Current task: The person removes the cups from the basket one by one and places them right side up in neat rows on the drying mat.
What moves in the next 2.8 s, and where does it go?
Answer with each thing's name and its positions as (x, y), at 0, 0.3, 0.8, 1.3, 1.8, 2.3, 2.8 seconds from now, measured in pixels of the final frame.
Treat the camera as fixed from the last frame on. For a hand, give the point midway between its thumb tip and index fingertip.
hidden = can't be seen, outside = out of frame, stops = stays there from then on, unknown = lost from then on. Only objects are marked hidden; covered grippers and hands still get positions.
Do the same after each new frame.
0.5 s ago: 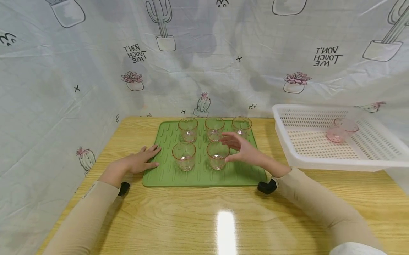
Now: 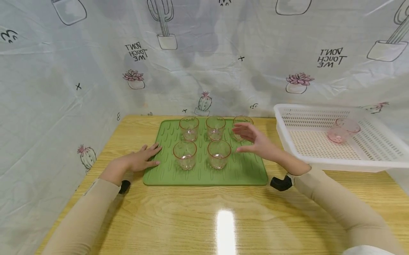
right hand: (233, 137) (244, 128) (266, 107) (292, 92) (313, 87) (329, 91) (340, 97)

